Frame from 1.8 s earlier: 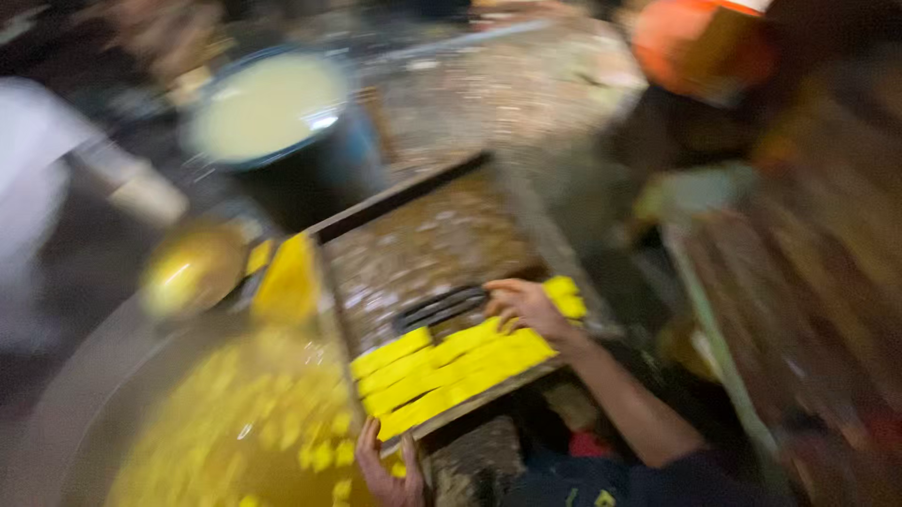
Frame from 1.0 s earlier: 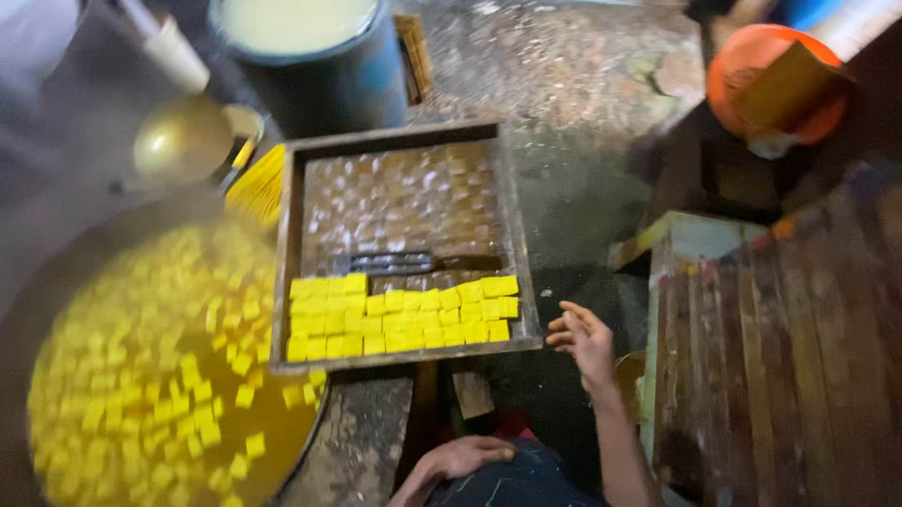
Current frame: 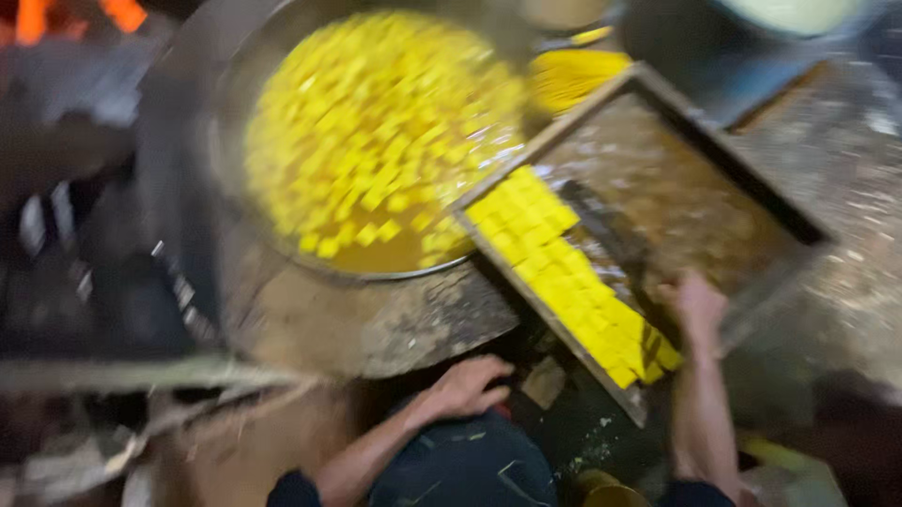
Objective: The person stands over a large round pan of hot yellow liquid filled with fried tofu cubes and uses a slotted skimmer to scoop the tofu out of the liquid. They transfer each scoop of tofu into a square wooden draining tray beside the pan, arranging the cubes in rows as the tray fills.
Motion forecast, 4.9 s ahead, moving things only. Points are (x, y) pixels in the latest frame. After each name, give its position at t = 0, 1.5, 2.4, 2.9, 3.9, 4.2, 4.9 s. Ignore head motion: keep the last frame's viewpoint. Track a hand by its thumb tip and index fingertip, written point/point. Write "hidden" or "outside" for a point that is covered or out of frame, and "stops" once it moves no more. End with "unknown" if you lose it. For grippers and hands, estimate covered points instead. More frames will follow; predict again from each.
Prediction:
dark slotted skimmer: (630, 261) (387, 184) (384, 201) (360, 154) (650, 312) (660, 318) (685, 340)
scoop of yellow tofu cubes: hidden (371, 174) (380, 194) (348, 127) (626, 270) (619, 284) (614, 283)
left hand: (501, 394)/(503, 370) (385, 266)/(377, 257) (387, 266)/(379, 256) (386, 268)/(381, 260) (424, 264)/(422, 253) (485, 276)/(485, 264) (589, 264)/(620, 250)
right hand: (657, 282)/(678, 279) (398, 202)/(413, 205) (400, 220)/(408, 234) (370, 179)/(377, 182) (660, 351)/(677, 345) (672, 367)/(679, 342) (701, 421)/(712, 397)

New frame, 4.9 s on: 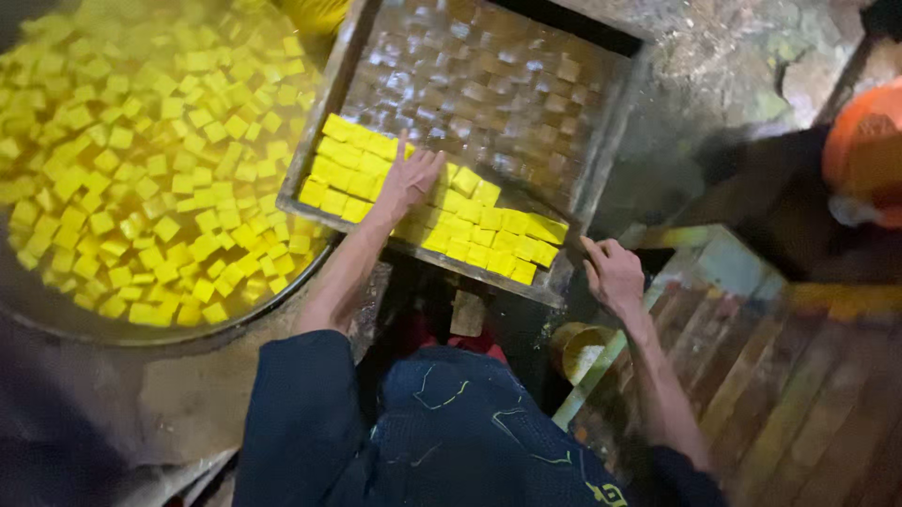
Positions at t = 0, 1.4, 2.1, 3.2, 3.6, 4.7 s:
dark slotted skimmer: (538, 203) (199, 186) (212, 212) (210, 193) (192, 203) (151, 216)
scoop of yellow tofu cubes: hidden hidden (164, 191) (161, 179) (153, 193) (76, 191)
left hand: (431, 175)/(450, 145) (269, 291)/(241, 281) (264, 290)/(240, 281) (261, 291)/(244, 283) stops
right hand: (586, 262)/(585, 237) (203, 200)/(227, 198) (229, 227)/(251, 233) (222, 210)/(248, 206) (197, 213)/(225, 212) (197, 223)/(208, 229)

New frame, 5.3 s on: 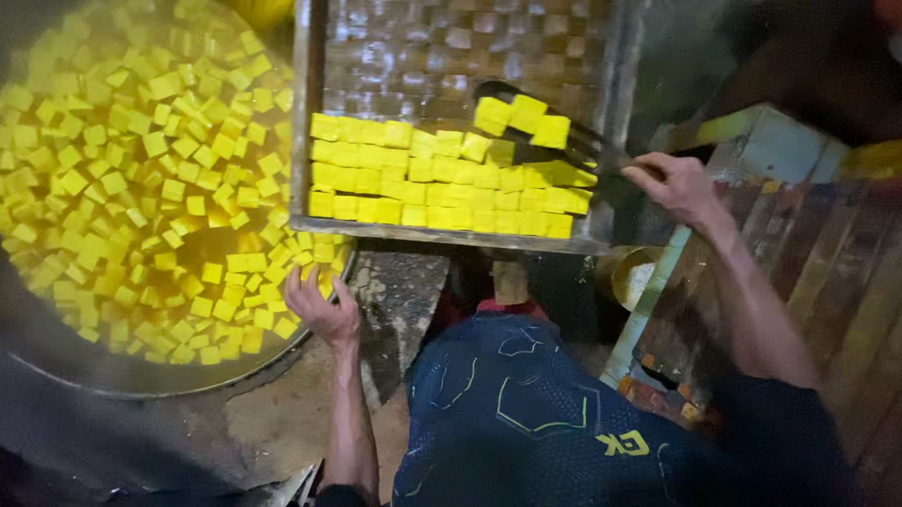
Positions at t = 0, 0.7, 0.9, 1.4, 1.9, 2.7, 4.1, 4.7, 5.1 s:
dark slotted skimmer: (581, 144) (659, 122) (656, 124) (342, 181) (267, 241) (242, 246) (246, 261) (183, 259) (200, 169)
scoop of yellow tofu cubes: (523, 118) (565, 143) (565, 143) hidden hidden hidden hidden hidden hidden
scoop of yellow tofu cubes: hidden hidden hidden hidden hidden (188, 248) (197, 263) (137, 249) (134, 148)
left hand: (335, 278)/(315, 269) (531, 152)/(525, 112) (543, 159)/(542, 120) (273, 304)/(253, 294) (263, 310)/(229, 307) (283, 306)/(254, 304) (283, 308)/(260, 305) stops
right hand: (626, 173)/(632, 164) (700, 161)/(725, 150) (709, 162)/(729, 150) (400, 212)/(403, 207) (289, 245)/(311, 230) (278, 251)/(294, 244) (258, 266)/(283, 261) (198, 271)/(215, 264) (257, 195)/(269, 189)

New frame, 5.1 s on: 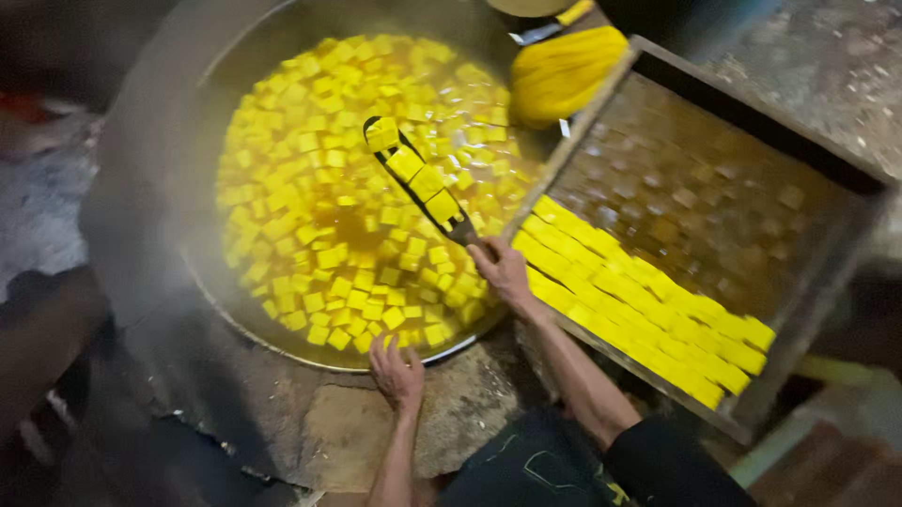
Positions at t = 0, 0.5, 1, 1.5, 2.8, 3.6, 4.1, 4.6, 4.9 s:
dark slotted skimmer: (441, 207) (668, 252) (661, 225) (697, 276) (418, 279) (366, 235) (420, 271) (378, 258) (409, 264)
scoop of yellow tofu cubes: (414, 172) (654, 225) (603, 213) (595, 220) (590, 208) stops
scoop of yellow tofu cubes: hidden hidden hidden hidden hidden (326, 199) (399, 253) (346, 239) (395, 250)
left hand: (410, 345)/(394, 333) (437, 322)/(424, 307) (530, 220)/(527, 198) (563, 205)/(569, 189) (414, 337)/(396, 322) (421, 342)/(403, 327) stops
right hand: (472, 249)/(477, 247) (696, 289)/(704, 285) (676, 272)/(692, 267) (721, 326)/(741, 322) (430, 297)/(449, 302) (390, 260)/(402, 262) (433, 284)/(452, 291) (400, 278)/(411, 276) (425, 286)/(435, 294)

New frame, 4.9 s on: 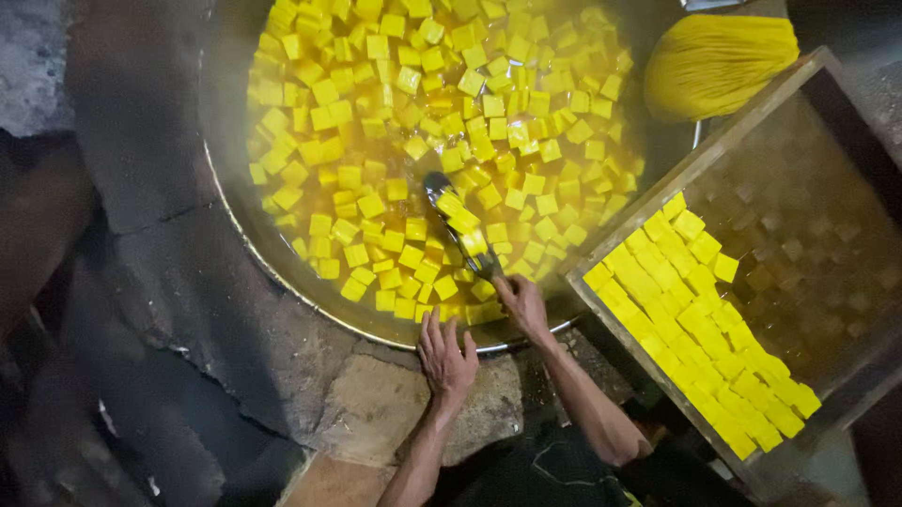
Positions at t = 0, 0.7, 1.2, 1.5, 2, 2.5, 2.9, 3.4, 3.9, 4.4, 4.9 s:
dark slotted skimmer: (474, 242) (495, 199) (770, 353) (790, 366) (803, 347) (818, 329) (505, 265) (475, 232) (442, 226) (454, 219) (452, 182)
scoop of yellow tofu cubes: (700, 237) (700, 237) (700, 237) (699, 251) (715, 257) hidden hidden hidden hidden hidden hidden
scoop of yellow tofu cubes: (462, 223) (470, 141) (768, 317) (785, 330) (768, 319) hidden hidden hidden hidden hidden hidden
scoop of yellow tofu cubes: hidden hidden hidden hidden hidden hidden hidden hidden (412, 182) (437, 184) (425, 132)
left hand: (467, 334)/(452, 316) (457, 342)/(443, 326) (526, 332)/(515, 312) (734, 295)/(739, 258) (701, 285)/(703, 260) (515, 323)/(504, 309) (472, 317)/(454, 297) (467, 319)/(450, 300) (465, 320)/(452, 302) stops
right hand: (489, 274)/(493, 282) (519, 249)/(514, 245) (786, 403)/(788, 397) (811, 410)/(811, 404) (810, 399)/(829, 394) (798, 393)/(811, 388) (545, 298)/(549, 300) (483, 249)/(501, 248) (465, 256)/(472, 263) (457, 241)/(471, 247) (464, 222)/(476, 225)

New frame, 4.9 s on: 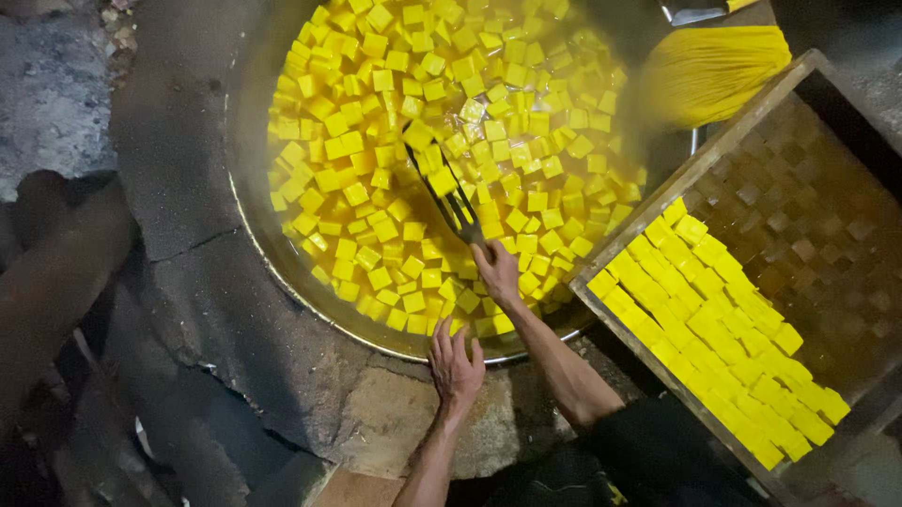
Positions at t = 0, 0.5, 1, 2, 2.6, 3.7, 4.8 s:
dark slotted skimmer: (457, 206) (501, 269) (476, 225) outside outside (770, 299) (440, 246)
scoop of yellow tofu cubes: (430, 159) (494, 257) (456, 195) (830, 389) (825, 387) hidden hidden
left hand: (474, 342)/(462, 327) (476, 342)/(464, 326) (473, 341)/(462, 328) (637, 344)/(640, 330) (804, 371)/(822, 358) (708, 370)/(708, 347) (483, 329)/(464, 313)
right hand: (469, 243)/(482, 245) (519, 294)/(528, 303) (492, 249)/(495, 257) outside outside (779, 388)/(767, 389) (462, 272)/(473, 270)

